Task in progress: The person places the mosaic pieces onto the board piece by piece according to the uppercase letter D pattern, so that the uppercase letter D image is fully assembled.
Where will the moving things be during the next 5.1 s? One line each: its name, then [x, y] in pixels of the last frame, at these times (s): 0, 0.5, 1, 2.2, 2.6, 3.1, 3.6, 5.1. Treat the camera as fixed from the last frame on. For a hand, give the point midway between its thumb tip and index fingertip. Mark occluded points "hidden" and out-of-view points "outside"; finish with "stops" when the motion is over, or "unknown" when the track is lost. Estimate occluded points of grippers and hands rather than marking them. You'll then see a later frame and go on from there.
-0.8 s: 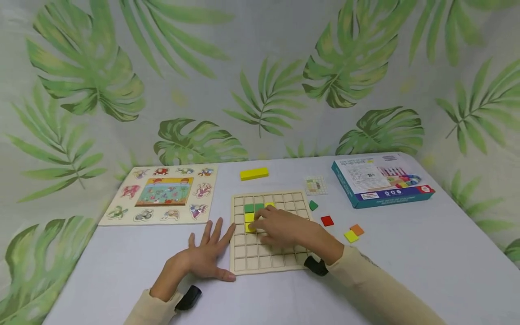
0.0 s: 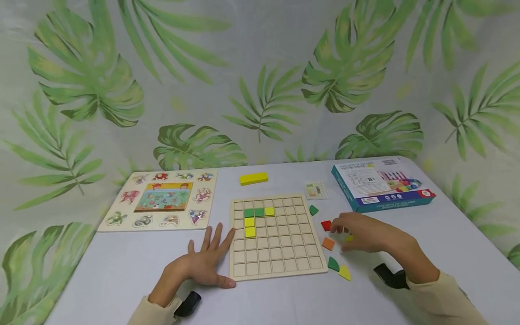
yellow square tile: [349, 238] [351, 240] [349, 238] [320, 233] [300, 234] [274, 237] [252, 243] [249, 246]
right hand: [336, 242] [349, 244] [350, 241] [322, 234] [302, 235] [277, 238] [256, 244] [261, 251]

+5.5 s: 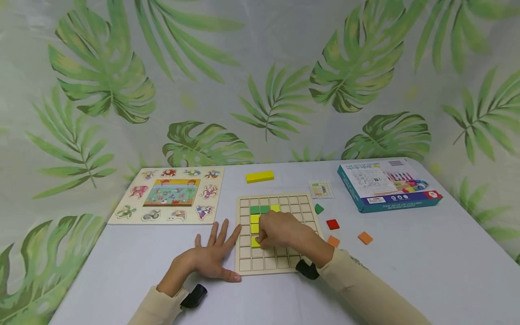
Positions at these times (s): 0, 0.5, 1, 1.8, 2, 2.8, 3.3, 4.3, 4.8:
orange square tile: [333, 241] [333, 241] [333, 241] [333, 241] [333, 241] [334, 242] [333, 242] [272, 241] [257, 246]
right hand: [265, 244] [264, 241] [263, 237] [313, 235] [324, 239] [334, 245] [334, 244] [277, 242] [261, 246]

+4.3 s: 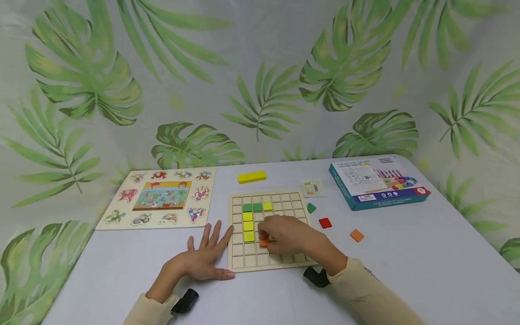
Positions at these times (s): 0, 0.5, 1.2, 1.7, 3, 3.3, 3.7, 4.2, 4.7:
orange square tile: [265, 242] [250, 247] [247, 247] [245, 247] [248, 247] stops
right hand: [269, 242] [253, 247] [255, 254] [256, 254] [262, 252] [273, 249] [299, 239] [340, 235] [351, 238]

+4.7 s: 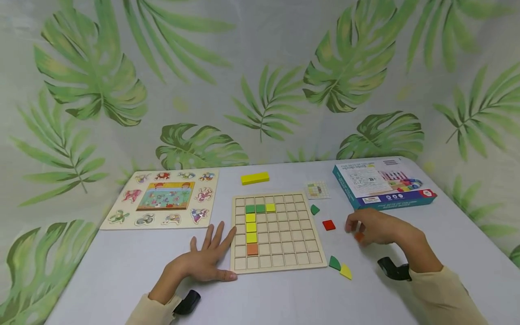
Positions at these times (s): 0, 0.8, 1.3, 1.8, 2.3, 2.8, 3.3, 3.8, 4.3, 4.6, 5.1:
orange square tile: [359, 237] [359, 237] [349, 238] [330, 234] [304, 232] [273, 235] [266, 246] stops
right hand: [355, 240] [358, 240] [348, 242] [331, 230] [306, 229] [276, 234] [269, 242] [269, 249] [268, 249] [283, 249] [328, 262]

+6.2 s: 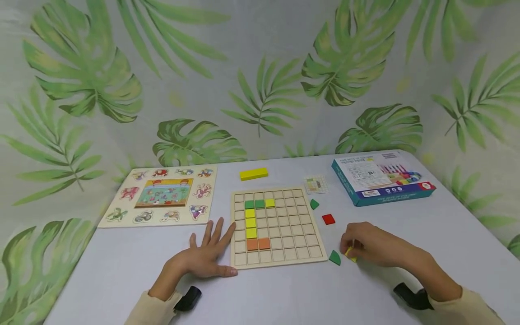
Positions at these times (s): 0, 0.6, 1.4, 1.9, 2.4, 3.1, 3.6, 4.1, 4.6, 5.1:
yellow quarter-circle tile: [350, 254] [335, 237] [307, 234] [290, 235] [275, 242] stops
right hand: [346, 256] [334, 240] [310, 234] [293, 235] [278, 242] [280, 248] [282, 247] [295, 247] [312, 248] [332, 256]

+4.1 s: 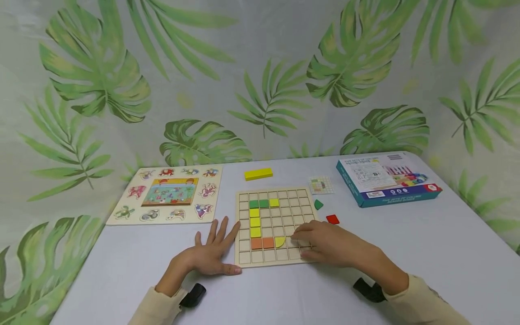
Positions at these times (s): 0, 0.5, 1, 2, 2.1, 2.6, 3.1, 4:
green quarter-circle tile: hidden hidden [338, 255] [334, 245] [329, 240] [300, 227] [289, 226] [290, 229]
right hand: [299, 247] [316, 249] [336, 257] [334, 246] [330, 242] [302, 226] [294, 225] [300, 228]

